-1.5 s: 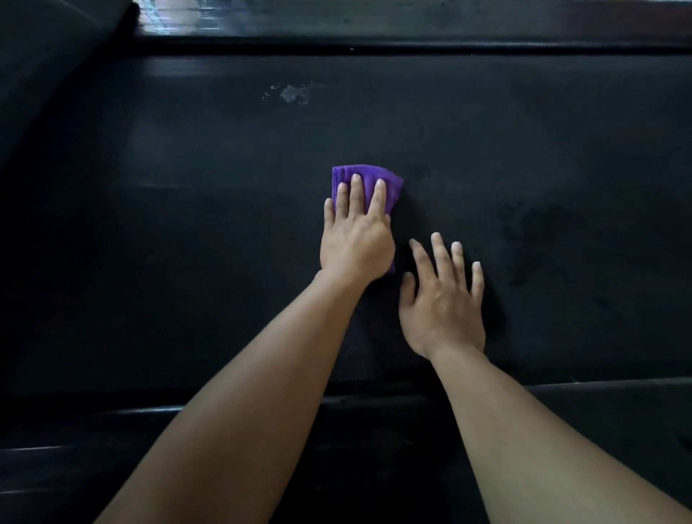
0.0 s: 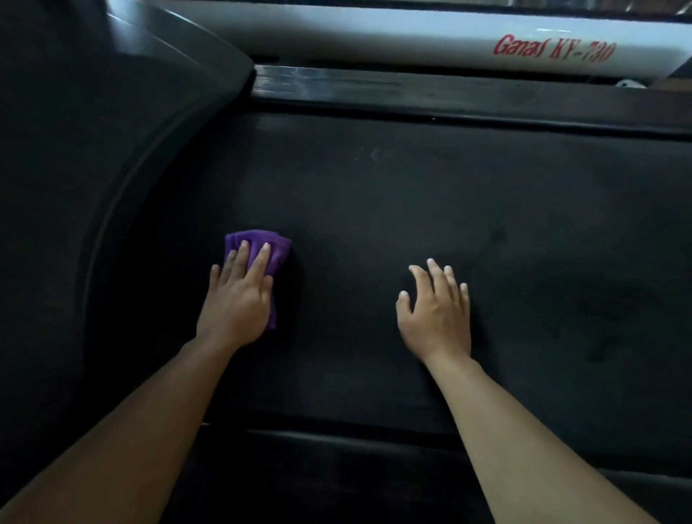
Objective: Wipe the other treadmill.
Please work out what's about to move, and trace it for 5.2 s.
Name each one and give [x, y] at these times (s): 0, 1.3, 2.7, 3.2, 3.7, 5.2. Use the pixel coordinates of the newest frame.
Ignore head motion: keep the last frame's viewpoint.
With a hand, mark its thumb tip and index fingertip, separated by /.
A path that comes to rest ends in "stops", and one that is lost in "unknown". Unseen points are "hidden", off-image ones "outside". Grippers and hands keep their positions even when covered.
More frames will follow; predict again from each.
purple cleaning cloth: [257, 261] [207, 173] [356, 181] [260, 169] [211, 222] [290, 239]
left hand: [266, 276]/[263, 243] [211, 180]/[201, 159] [358, 194]/[367, 170] [274, 176]/[266, 154] [218, 233]/[213, 209] [294, 256]/[294, 223]
right hand: [405, 292]/[415, 265] [364, 241]/[375, 214] stops

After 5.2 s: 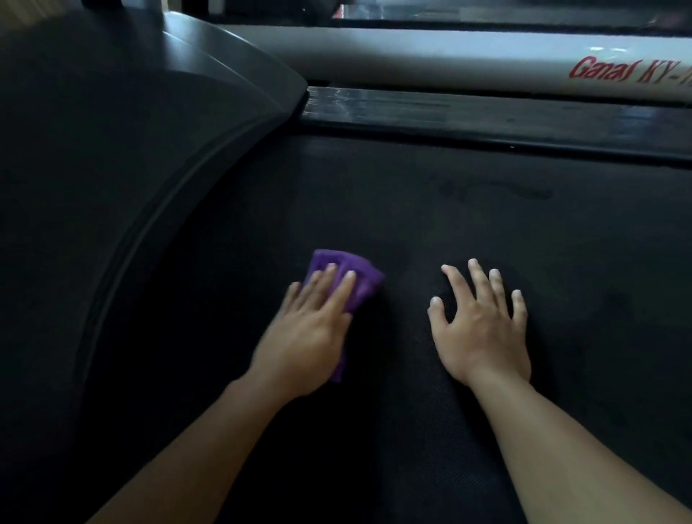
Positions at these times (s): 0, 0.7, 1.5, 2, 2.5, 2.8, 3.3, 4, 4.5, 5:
purple cleaning cloth: [343, 291] [366, 277] [528, 265] [413, 269] [580, 269] [502, 286] [603, 276] [450, 185] [579, 245] [547, 215]
left hand: [346, 313]/[348, 269] [374, 296]/[373, 255] [547, 287]/[539, 245] [423, 285]/[416, 248] [595, 293]/[592, 253] [508, 308]/[508, 269] [610, 302]/[616, 261] [468, 194]/[455, 169] [573, 259]/[603, 237] [546, 231]/[564, 203]
right hand: [437, 298]/[450, 264] [445, 295]/[451, 263] [651, 342]/[657, 307] [651, 340]/[666, 305] stops

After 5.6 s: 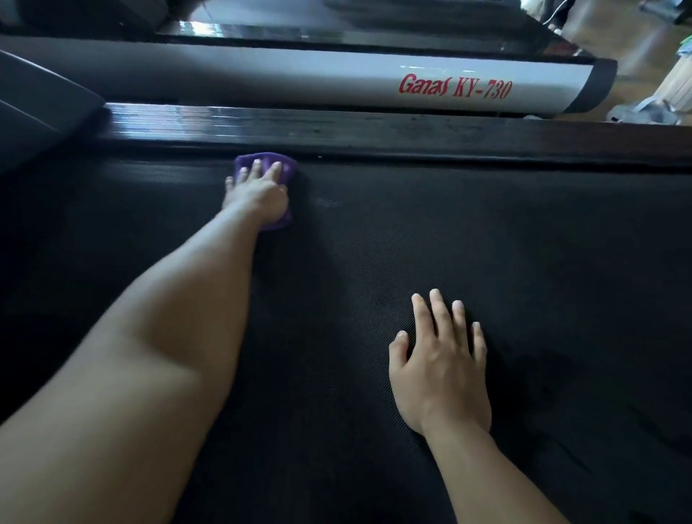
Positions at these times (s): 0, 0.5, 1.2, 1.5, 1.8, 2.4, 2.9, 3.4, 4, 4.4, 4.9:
purple cleaning cloth: [265, 178] [295, 277] [324, 324] [175, 277] [333, 260] [356, 293] [348, 359] [370, 273] [228, 266] [297, 403] [305, 371]
left hand: [281, 185]/[273, 161] [294, 301]/[307, 262] [328, 357]/[336, 308] [192, 293]/[186, 256] [346, 282]/[341, 244] [368, 314]/[364, 273] [362, 396]/[361, 341] [381, 295]/[381, 258] [253, 281]/[238, 248] [304, 452]/[309, 388] [329, 410]/[315, 356]
right hand: [404, 332]/[419, 292] [405, 330]/[421, 290] [405, 334]/[421, 294] [404, 332]/[421, 294] [405, 332]/[421, 293] [404, 333]/[422, 294] [406, 331]/[422, 292] [406, 332]/[421, 293] [405, 331]/[421, 294] [406, 332]/[422, 294] [436, 408]/[437, 358]

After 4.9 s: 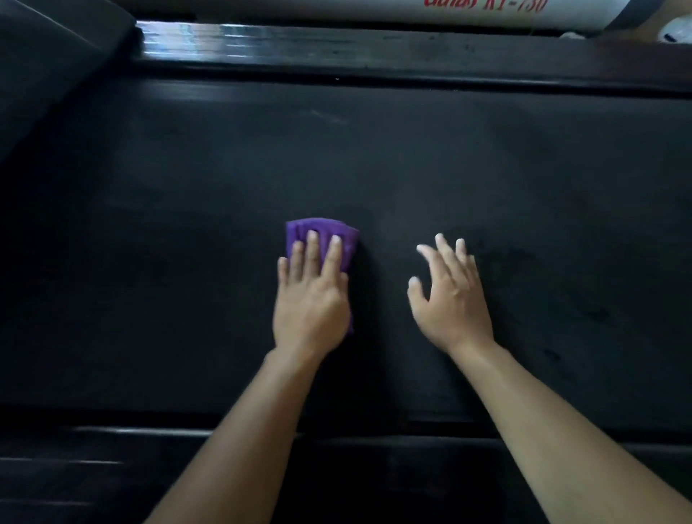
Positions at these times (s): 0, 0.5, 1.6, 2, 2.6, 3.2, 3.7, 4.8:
purple cleaning cloth: [321, 252] [240, 283] [305, 250] [273, 308] [358, 278] [312, 236] [256, 294] [333, 268]
left hand: [338, 277]/[328, 244] [253, 307]/[246, 272] [322, 275]/[312, 238] [287, 335]/[280, 294] [374, 307]/[367, 266] [338, 258]/[320, 220] [269, 317]/[260, 278] [349, 294]/[338, 253]
right hand: [415, 278]/[421, 248] [403, 337]/[408, 297] [403, 333]/[407, 292] stops

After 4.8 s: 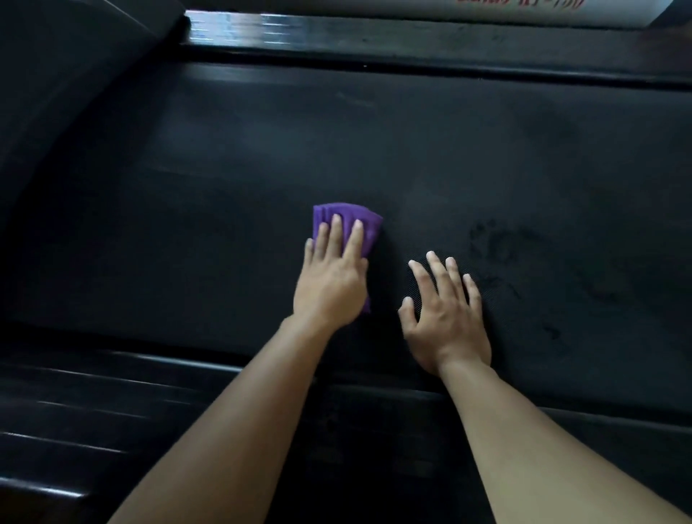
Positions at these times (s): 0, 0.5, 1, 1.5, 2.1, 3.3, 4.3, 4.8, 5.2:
purple cleaning cloth: [346, 234] [312, 254] [508, 287] [371, 231] [404, 280] [459, 211] [551, 234] [550, 263] [540, 268]
left hand: [360, 260]/[352, 222] [332, 271]/[316, 236] [520, 316]/[517, 274] [390, 249]/[376, 215] [417, 304]/[408, 266] [482, 233]/[465, 200] [568, 261]/[560, 224] [569, 289]/[555, 252] [557, 297]/[545, 258]
right hand: [409, 300]/[414, 261] [432, 296]/[422, 271] [618, 324]/[631, 291] [637, 326]/[635, 285] stops

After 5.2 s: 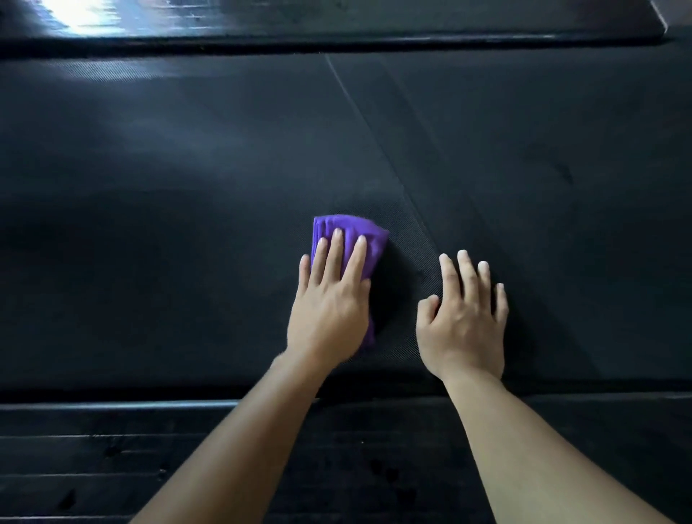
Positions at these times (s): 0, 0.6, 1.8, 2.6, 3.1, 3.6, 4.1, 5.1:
purple cleaning cloth: [347, 254] [300, 203] [290, 282] [340, 279] [262, 216] [231, 294] [295, 278] [329, 271]
left hand: [361, 282]/[356, 242] [321, 226]/[306, 190] [300, 314]/[297, 272] [346, 317]/[348, 274] [281, 239]/[270, 202] [234, 327]/[241, 283] [306, 309]/[302, 268] [347, 300]/[336, 260]

